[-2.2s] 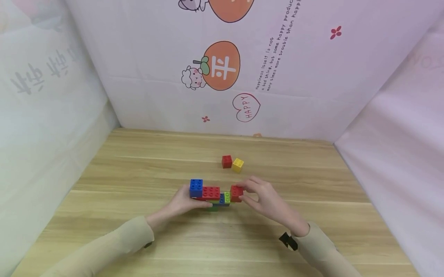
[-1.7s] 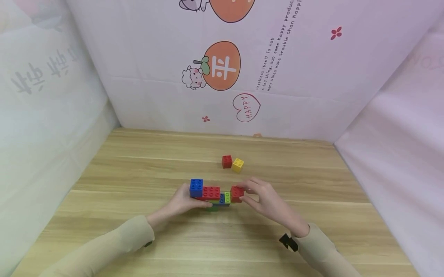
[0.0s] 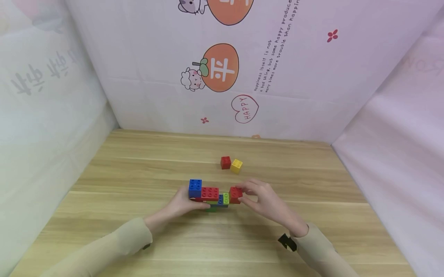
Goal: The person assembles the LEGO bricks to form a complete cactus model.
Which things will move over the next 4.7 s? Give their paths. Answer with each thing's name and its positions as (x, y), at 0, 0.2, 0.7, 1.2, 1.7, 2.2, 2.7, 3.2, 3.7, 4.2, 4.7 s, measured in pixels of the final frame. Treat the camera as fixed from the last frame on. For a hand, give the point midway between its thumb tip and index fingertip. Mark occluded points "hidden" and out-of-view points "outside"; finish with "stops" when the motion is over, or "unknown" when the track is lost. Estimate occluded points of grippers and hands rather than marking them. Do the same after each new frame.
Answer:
yellow square LEGO brick: (237, 165) (237, 165) (237, 165) (237, 165) (237, 165) (237, 165) (236, 165) (236, 166) (234, 166) (230, 166) (224, 170)
right hand: (240, 194) (240, 194) (243, 190) (246, 176) (244, 169) (244, 165) (242, 166) (242, 165) (241, 165) (236, 167) (231, 172)

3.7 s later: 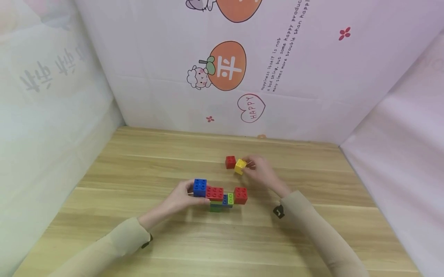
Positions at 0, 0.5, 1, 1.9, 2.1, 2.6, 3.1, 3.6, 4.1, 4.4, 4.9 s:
yellow square LEGO brick: (240, 166) (236, 167) (230, 171) (222, 182) (221, 184) (219, 187) stops
right hand: (246, 165) (242, 167) (237, 173) (228, 183) (227, 185) (225, 187) stops

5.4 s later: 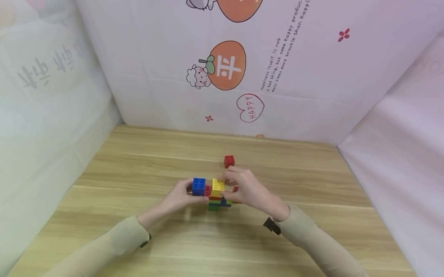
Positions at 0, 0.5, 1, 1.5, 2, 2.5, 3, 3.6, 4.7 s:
right hand: (224, 188) (223, 189) (223, 190) (224, 188) (234, 168) (238, 159) stops

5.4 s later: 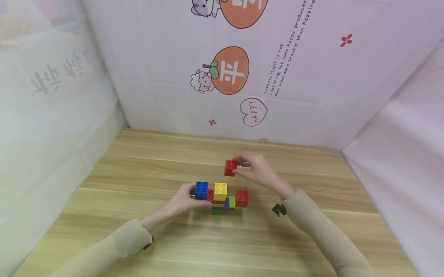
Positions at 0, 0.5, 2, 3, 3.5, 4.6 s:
red square LEGO brick: (230, 168) (227, 170) (222, 183) stops
right hand: (237, 167) (234, 170) (229, 182) stops

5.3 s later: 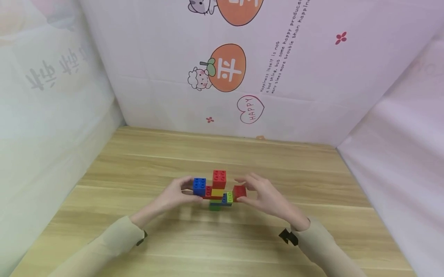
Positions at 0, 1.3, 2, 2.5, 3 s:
multicolored LEGO cactus model: (218, 196) (217, 187) (220, 181) stops
yellow square LEGO brick: (218, 192) (218, 177) (220, 168) stops
red square LEGO brick: (219, 179) (219, 162) (221, 155) stops
left hand: (206, 191) (202, 174) (206, 167) (208, 168) (207, 170)
right hand: (240, 190) (245, 183) (246, 177) stops

